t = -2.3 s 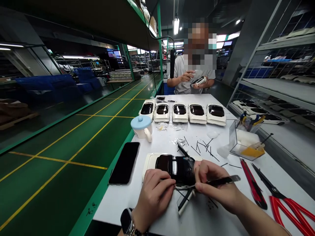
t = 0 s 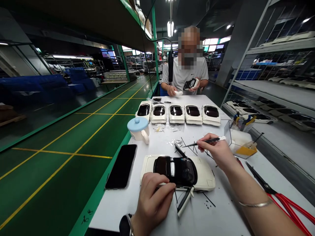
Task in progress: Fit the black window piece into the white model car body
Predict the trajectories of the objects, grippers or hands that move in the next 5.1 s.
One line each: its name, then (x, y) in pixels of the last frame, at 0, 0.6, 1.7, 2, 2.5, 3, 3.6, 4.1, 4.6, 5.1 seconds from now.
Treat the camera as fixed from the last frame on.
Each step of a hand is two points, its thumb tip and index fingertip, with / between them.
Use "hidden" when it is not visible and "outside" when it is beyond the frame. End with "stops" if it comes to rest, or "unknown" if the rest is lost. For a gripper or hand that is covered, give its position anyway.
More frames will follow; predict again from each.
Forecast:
black metal tweezers: (207, 142) (206, 169) (203, 169) (204, 168) (203, 169) (203, 168) (209, 161) (208, 169) (208, 167) (207, 162)
short black window trim strip: (176, 196) hidden hidden hidden hidden hidden (187, 187) (178, 178) (176, 177) (173, 172)
left hand: (167, 186)/(175, 186) (177, 186)/(185, 184) (182, 191)/(190, 189) (182, 190)/(189, 189) (182, 191)/(189, 190) (181, 190)/(188, 190) (179, 185)/(185, 186) (175, 178)/(177, 180) (173, 178)/(175, 179) (168, 179)/(167, 170)
right hand: (196, 141)/(201, 143) (202, 171)/(206, 169) (197, 175)/(203, 169) (196, 174)/(203, 169) (195, 173)/(203, 168) (195, 172)/(202, 167) (201, 159)/(206, 159) (201, 174)/(208, 169) (200, 173)/(208, 170) (199, 165)/(207, 165)

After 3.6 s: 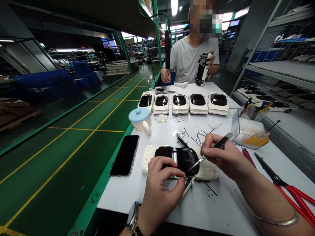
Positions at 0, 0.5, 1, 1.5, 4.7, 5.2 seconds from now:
black metal tweezers: (212, 151) (209, 159) (209, 158) (209, 153) (225, 166) (225, 166)
short black window trim strip: (186, 177) (176, 168) (175, 167) (173, 162) (170, 178) (170, 176)
left hand: (178, 174)/(184, 176) (174, 168)/(176, 170) (172, 168)/(174, 169) (168, 169)/(167, 159) (168, 192)/(171, 190) (169, 200)/(167, 206)
right hand: (202, 150)/(208, 150) (201, 165)/(209, 160) (200, 164)/(209, 161) (200, 156)/(208, 155) unknown

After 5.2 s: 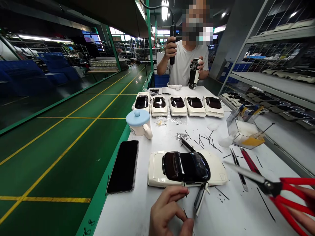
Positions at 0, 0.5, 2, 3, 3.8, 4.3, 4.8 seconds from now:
small translucent glue bottle: (225, 142) (225, 142) (215, 183) (214, 187) (239, 142) (227, 143) (222, 137)
left hand: (189, 216)/(189, 224) (186, 215)/(184, 228) (183, 211)/(181, 229) (184, 211)/(183, 229) (183, 210)/(181, 228) (182, 209)/(180, 228) (184, 214)/(183, 231)

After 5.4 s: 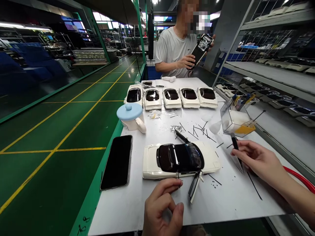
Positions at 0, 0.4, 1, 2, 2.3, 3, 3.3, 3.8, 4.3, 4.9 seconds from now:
black metal tweezers: (238, 154) (262, 152) (225, 172) (238, 185) (229, 183) (228, 190) (227, 186) (229, 188) (229, 186) (207, 176)
short black window trim strip: (179, 178) (179, 177) (180, 178) (188, 182) hidden hidden hidden hidden hidden hidden
left hand: (178, 203)/(177, 218) (178, 202)/(176, 219) (179, 207)/(178, 224) (178, 185)/(179, 187) (180, 170)/(179, 158) (179, 169)/(178, 157) stops
right hand: (235, 150)/(237, 144) (246, 154)/(248, 153) (201, 170)/(213, 173) (203, 178)/(214, 172) (199, 172)/(206, 170) (198, 176)/(208, 173) (197, 173)/(206, 172) (199, 174)/(206, 173) (198, 173)/(206, 171) (189, 168)/(192, 166)

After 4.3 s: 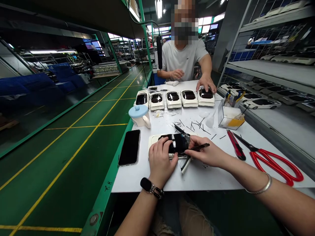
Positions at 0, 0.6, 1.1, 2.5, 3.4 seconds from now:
black metal tweezers: (196, 148) (185, 145) (245, 136) hidden (204, 148)
left hand: (174, 152)/(172, 142) (174, 152)/(173, 142) (174, 152)/(173, 142) (159, 148)/(161, 149) (156, 147)/(159, 149)
right hand: (187, 151)/(193, 151) (181, 149)/(182, 147) (217, 132)/(223, 135) unknown

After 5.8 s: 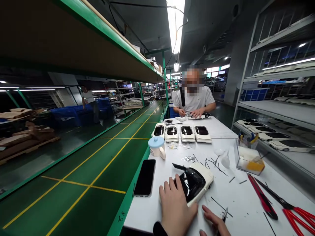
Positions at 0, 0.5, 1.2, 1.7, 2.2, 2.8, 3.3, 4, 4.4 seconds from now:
white model car with black windows: (191, 186) (209, 203) (190, 187) (194, 187) (193, 187) (196, 187) (194, 188) (191, 182) (191, 181)
black metal tweezers: hidden (231, 232) (253, 209) (240, 204) (231, 205) (249, 231) (262, 221) (192, 150) (192, 150)

